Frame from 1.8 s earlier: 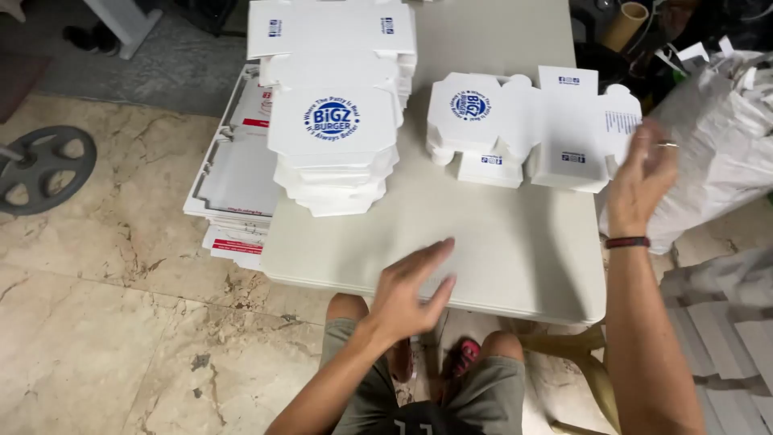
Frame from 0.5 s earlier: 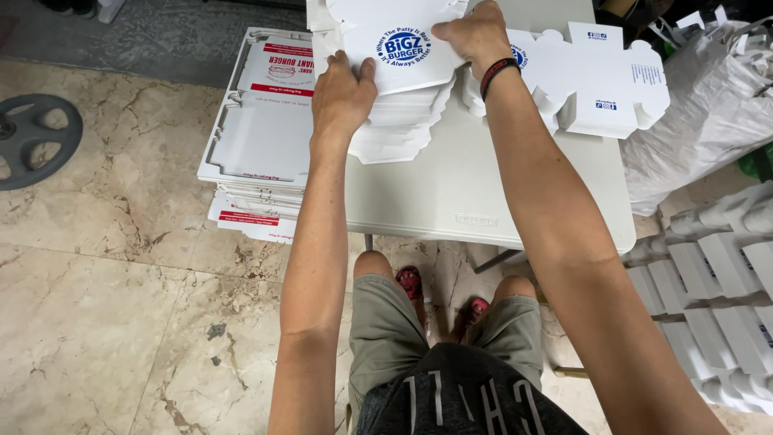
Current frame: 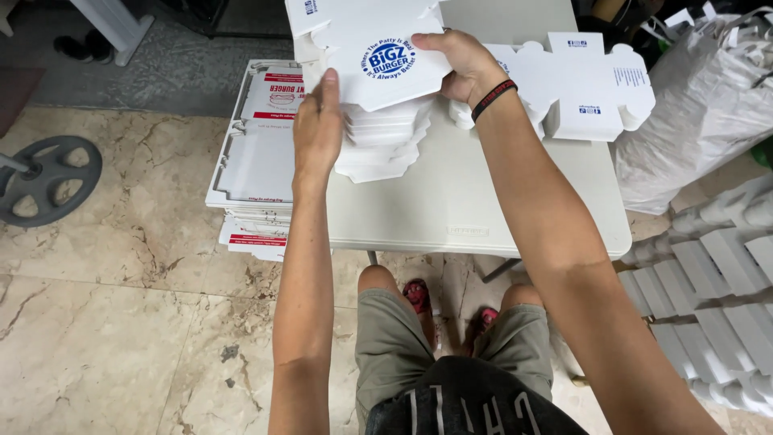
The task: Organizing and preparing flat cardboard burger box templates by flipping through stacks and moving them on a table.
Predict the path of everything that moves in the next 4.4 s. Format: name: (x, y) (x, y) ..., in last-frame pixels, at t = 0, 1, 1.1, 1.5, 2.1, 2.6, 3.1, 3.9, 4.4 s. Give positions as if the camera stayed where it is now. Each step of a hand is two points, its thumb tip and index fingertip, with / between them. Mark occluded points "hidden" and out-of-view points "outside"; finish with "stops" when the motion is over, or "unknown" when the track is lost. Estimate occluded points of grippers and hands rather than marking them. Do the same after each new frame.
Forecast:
stack of flat white burger box templates: (368, 30) (505, 163) (515, 162) (529, 165) (520, 174) (516, 185) (532, 186) (450, 331) (493, 385)
left hand: (327, 72)/(328, 80) (399, 209)/(336, 163) (418, 194)/(366, 136) (439, 159)/(390, 72) (423, 179)/(383, 126) (435, 189)/(409, 148) (458, 224)/(446, 216) (371, 285)/(365, 287) (478, 317)/(460, 315)
right hand: (411, 42)/(406, 36) (609, 173)/(597, 145) (605, 175)/(592, 142) (609, 197)/(603, 165) (621, 202)/(629, 181) (624, 191)/(648, 158) (606, 170)/(621, 183) (494, 294)/(512, 306) (451, 331)/(475, 340)

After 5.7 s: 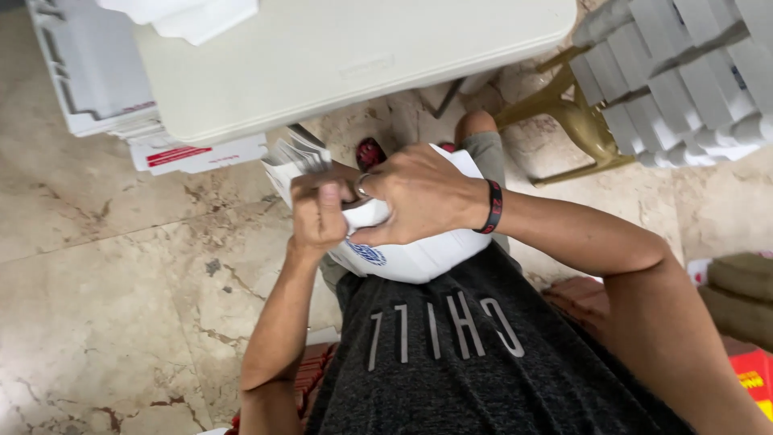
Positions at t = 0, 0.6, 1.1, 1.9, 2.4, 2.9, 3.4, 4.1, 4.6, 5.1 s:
stack of flat white burger box templates: (393, 245) (388, 230) (349, 177) (350, 186) (352, 183) (356, 189) (346, 201) (375, 185) (370, 180) (368, 183)
left hand: (328, 180)/(352, 206) (312, 177)/(341, 205) (249, 136)/(297, 166) (231, 151)/(287, 178) (247, 145)/(298, 176) (227, 166)/(283, 190) (217, 176)/(278, 195) (264, 138)/(302, 178) (244, 132)/(287, 173) (241, 133)/(286, 174)
right hand: (351, 242)/(389, 205) (528, 211)/(461, 198) (421, 151)/(427, 153) (411, 169)/(413, 172) (408, 184)/(412, 168) (400, 194)/(382, 168) (390, 223)/(369, 192) (424, 147)/(424, 169) (398, 178)/(384, 158) (406, 164)/(377, 113)

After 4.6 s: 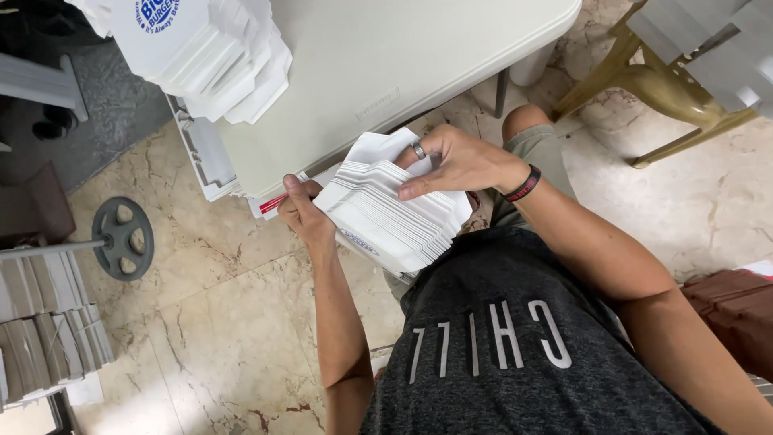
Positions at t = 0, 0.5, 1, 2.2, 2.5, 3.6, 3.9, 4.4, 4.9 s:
left hand: (285, 182)/(326, 208) (282, 183)/(325, 208) (290, 184)/(333, 208) (296, 181)/(324, 216) (293, 189)/(326, 215) (300, 185)/(334, 215) (302, 184)/(341, 210) (296, 194)/(330, 218) (305, 188)/(338, 212)
right hand: (394, 200)/(385, 184) (393, 188)/(357, 151) (395, 214)/(381, 186) (393, 211)/(375, 174) (400, 228)/(373, 182) (399, 186)/(374, 182) (388, 235)/(368, 190) (394, 243)/(366, 194) (393, 190)/(373, 190)

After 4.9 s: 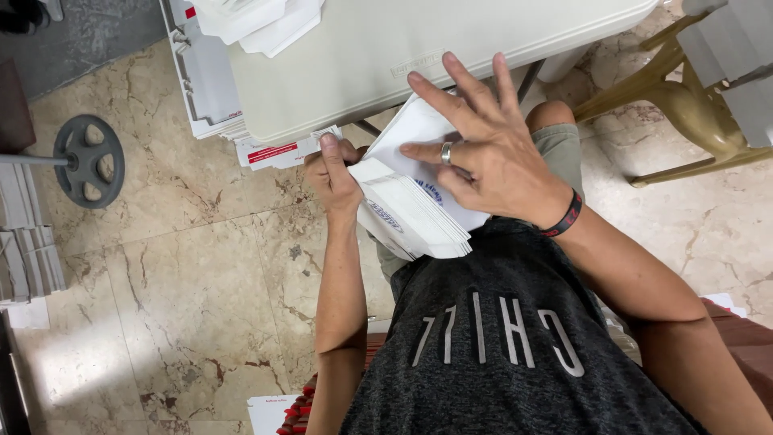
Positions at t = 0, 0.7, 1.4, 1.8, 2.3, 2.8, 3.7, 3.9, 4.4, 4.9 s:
right hand: (429, 160)/(407, 156) (416, 219)/(395, 162) (439, 174)/(398, 158) (416, 223)/(396, 168) (404, 189)/(387, 146) (412, 218)/(399, 171) (406, 179)/(376, 164) (430, 181)/(399, 173) (412, 225)/(391, 173) (412, 226)/(390, 176)

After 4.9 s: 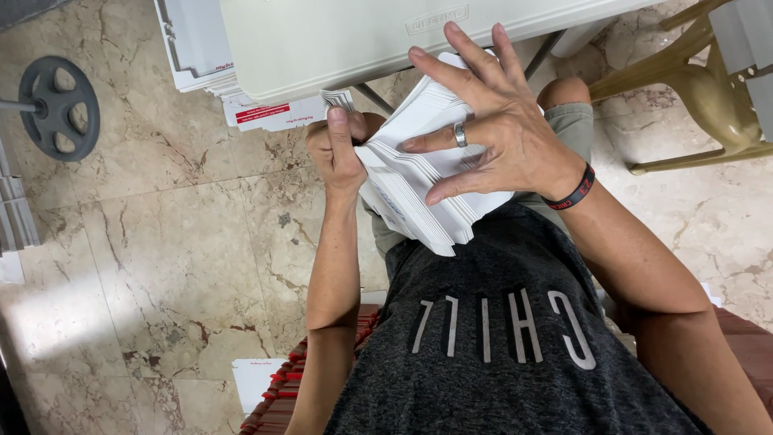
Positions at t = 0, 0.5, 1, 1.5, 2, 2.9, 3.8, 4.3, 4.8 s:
left hand: (337, 114)/(362, 154) (347, 105)/(379, 140) (342, 109)/(364, 152) (336, 111)/(351, 157) (349, 103)/(380, 138) (340, 113)/(360, 156) (352, 108)/(380, 147) (343, 112)/(373, 154) (351, 102)/(380, 143)
right hand: (423, 205)/(402, 148) (420, 213)/(409, 145) (418, 205)/(401, 150) (416, 202)/(397, 154) (414, 203)/(406, 143) (413, 209)/(395, 154) (418, 204)/(399, 150) (413, 208)/(396, 156) (425, 151)/(391, 142)

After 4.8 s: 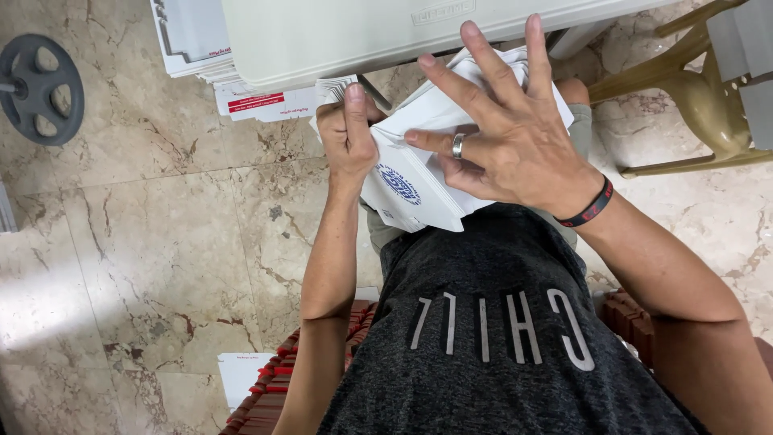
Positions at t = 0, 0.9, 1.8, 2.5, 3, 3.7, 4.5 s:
stack of flat white burger box templates: (429, 160) (431, 165) (429, 163) outside outside outside outside
flat white burger box template: hidden hidden hidden hidden hidden outside (500, 4)
left hand: (354, 90)/(382, 134) (351, 98)/(376, 146) (357, 99)/(378, 147) outside outside outside outside
right hand: (430, 143)/(395, 133) (418, 211)/(397, 148) (424, 167)/(405, 133) outside outside outside (597, 109)/(624, 77)

